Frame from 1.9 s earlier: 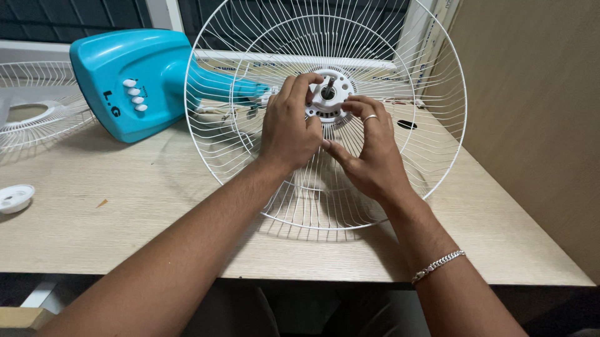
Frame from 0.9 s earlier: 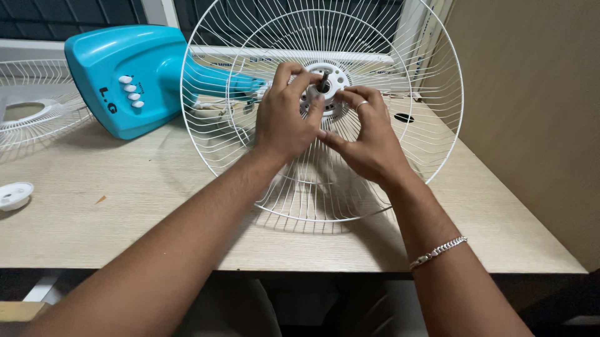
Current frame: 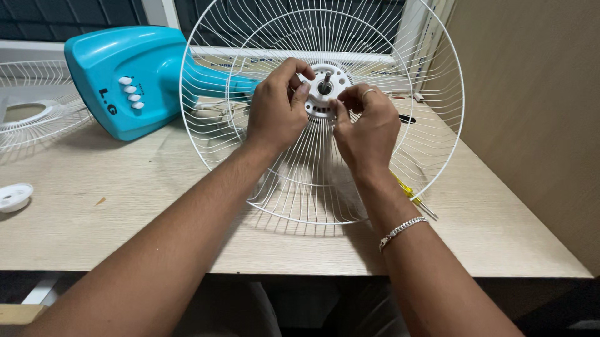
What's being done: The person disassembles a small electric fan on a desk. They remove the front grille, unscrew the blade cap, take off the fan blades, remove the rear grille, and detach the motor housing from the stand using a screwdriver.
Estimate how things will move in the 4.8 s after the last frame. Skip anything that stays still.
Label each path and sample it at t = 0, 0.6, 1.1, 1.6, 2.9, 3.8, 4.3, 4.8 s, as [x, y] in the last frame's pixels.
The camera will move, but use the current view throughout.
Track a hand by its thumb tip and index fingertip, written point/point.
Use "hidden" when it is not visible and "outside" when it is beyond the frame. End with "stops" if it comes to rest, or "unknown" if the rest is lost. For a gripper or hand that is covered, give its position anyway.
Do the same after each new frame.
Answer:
left hand: [305, 87]/[309, 80] [312, 95]/[312, 58] [297, 99]/[304, 81] [298, 108]/[303, 54] [300, 106]/[305, 70] [302, 98]/[309, 90] [300, 97]/[302, 72] [301, 94]/[299, 92]
right hand: [334, 102]/[343, 96] [322, 109]/[336, 86] [322, 112]/[332, 105] [322, 110]/[335, 100] [321, 113]/[340, 89] [328, 109]/[336, 91] [318, 120]/[338, 85] [336, 107]/[339, 105]

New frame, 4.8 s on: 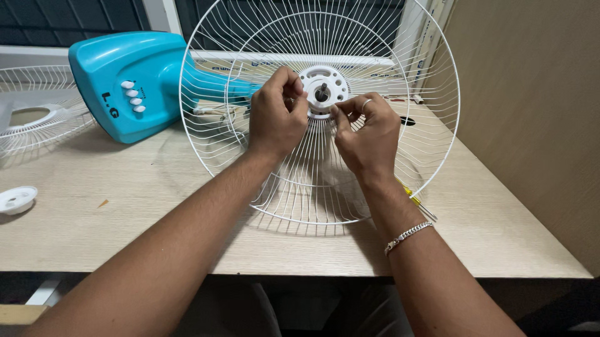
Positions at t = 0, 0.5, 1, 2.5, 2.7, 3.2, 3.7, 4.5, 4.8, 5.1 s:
white plastic lock nut: [322, 97] [321, 95] [334, 74] [319, 59] [318, 57] [318, 56] stops
white wire rear fan grille: [321, 99] [320, 98] [324, 88] [319, 75] [319, 73] [319, 71] [319, 71] stops
white fan motor housing: [318, 150] [317, 148] [314, 119] [318, 108] stops
left hand: [300, 97]/[298, 96] [339, 103]/[319, 87] [338, 50]/[329, 55] [299, 59]/[305, 56] [295, 59]/[310, 53] [292, 55]/[309, 47] [291, 56]/[309, 45] [294, 56]/[307, 49] [293, 56]/[309, 45] [296, 54]/[308, 43]
right hand: [335, 110]/[337, 108] [336, 109]/[339, 109] [333, 102]/[347, 81] [346, 68]/[346, 54] [348, 67]/[344, 62] [355, 64]/[343, 36] [356, 64]/[341, 35] [361, 63]/[346, 53] [366, 64]/[342, 32] [361, 63]/[341, 38]

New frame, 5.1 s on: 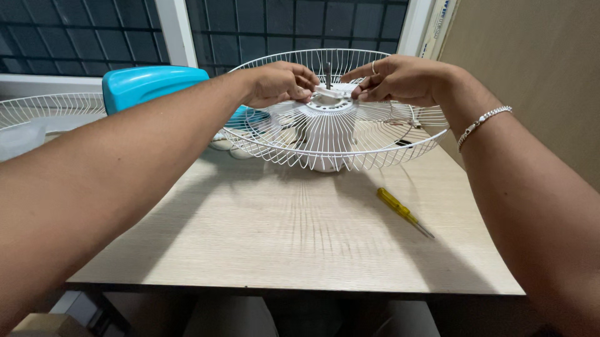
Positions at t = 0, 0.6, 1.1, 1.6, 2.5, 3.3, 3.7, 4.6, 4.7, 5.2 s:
white plastic lock nut: [329, 92] [329, 92] [328, 95] [322, 63] [73, 133] [69, 231] [73, 235] stops
white wire rear fan grille: [330, 105] [330, 104] [326, 108] [326, 108] [326, 108] [326, 108] [326, 108] [323, 109] [323, 109] [319, 79]
left hand: [307, 94]/[318, 84] [316, 94]/[313, 90] [321, 87]/[315, 89] [310, 64]/[317, 60] [62, 150]/[57, 141] [53, 240]/[45, 236] [167, 161]/[168, 171] [252, 110]/[255, 120] [253, 111]/[253, 120] [238, 93]/[245, 96]
right hand: [365, 101]/[347, 81] [360, 98]/[349, 84] [352, 103]/[344, 81] [347, 81]/[348, 40] [95, 167]/[89, 129] [97, 245]/[93, 225] [228, 188]/[218, 176] [424, 106]/[427, 117] [420, 110]/[425, 118] [424, 98]/[431, 99]

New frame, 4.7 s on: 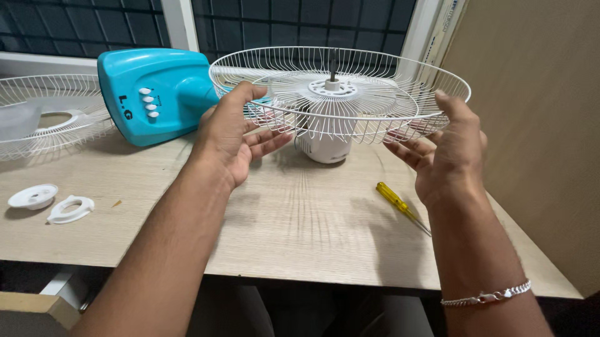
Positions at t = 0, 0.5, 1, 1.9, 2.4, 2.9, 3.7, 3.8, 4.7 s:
white wire rear fan grille: [333, 91] [332, 58] outside outside outside outside [71, 104] stops
teal fan stand: [170, 96] [170, 96] [170, 96] [170, 96] [170, 96] [170, 96] [179, 104] stops
left hand: [263, 88]/[260, 99] [248, 67]/[254, 72] [42, 17]/[70, 26] outside outside outside [274, 119]/[275, 130] [270, 118]/[273, 128] [256, 106]/[264, 121]
right hand: [439, 95]/[440, 104] [444, 83]/[448, 85] [346, 7]/[354, 21] [24, 81]/[65, 77] [91, 102]/[99, 101] [191, 112]/[194, 94] [323, 136]/[344, 110] [318, 138]/[345, 109] [320, 142]/[347, 111]

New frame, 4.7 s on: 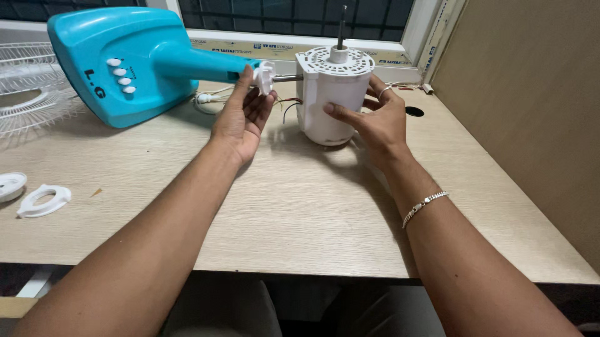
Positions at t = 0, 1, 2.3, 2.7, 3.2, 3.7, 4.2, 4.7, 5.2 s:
white fan motor housing: [335, 97] [335, 97] [367, 93] [460, 94] [471, 98] [460, 100] stops
teal fan stand: [141, 65] [138, 64] [148, 65] [147, 63] [148, 63] [147, 64] [171, 72] [171, 79] [174, 104]
left hand: [248, 71]/[258, 89] [255, 76]/[261, 88] [248, 85]/[256, 97] [250, 88]/[259, 99] [251, 86]/[259, 102] [262, 90]/[268, 106] [290, 120]/[294, 138] [268, 146]/[276, 158] [254, 173]/[262, 184]
right hand: [326, 113]/[355, 76] [318, 117]/[365, 65] [338, 113]/[401, 70] [420, 106]/[504, 84] [424, 106]/[517, 89] [333, 103]/[349, 71] [288, 132]/[288, 91] [290, 147]/[290, 105] [293, 189]/[300, 139]

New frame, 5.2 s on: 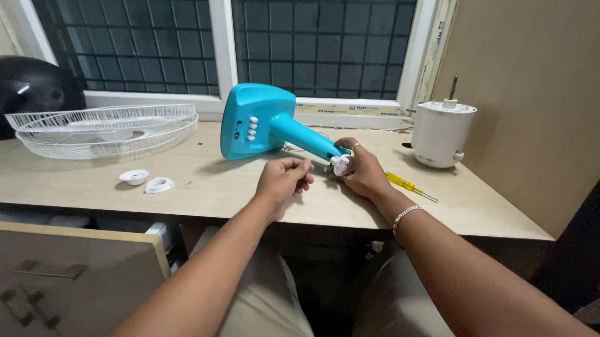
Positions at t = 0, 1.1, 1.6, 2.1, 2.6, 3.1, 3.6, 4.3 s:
teal fan stand: [269, 123] [271, 128] [268, 127] [264, 124] [247, 121] [300, 112] [300, 116] [276, 127]
left hand: [309, 162]/[312, 171] [308, 162]/[312, 171] [336, 321]/[347, 327] outside/[322, 309] [333, 299]/[331, 276] [331, 288]/[329, 269] [335, 283]/[333, 266] [336, 292]/[340, 280]
right hand: [331, 177]/[335, 146] [337, 180]/[342, 150] [334, 178]/[336, 149] [330, 172]/[330, 143] [319, 180]/[321, 152] [361, 164]/[357, 135] [359, 177]/[358, 142] [345, 180]/[343, 148]

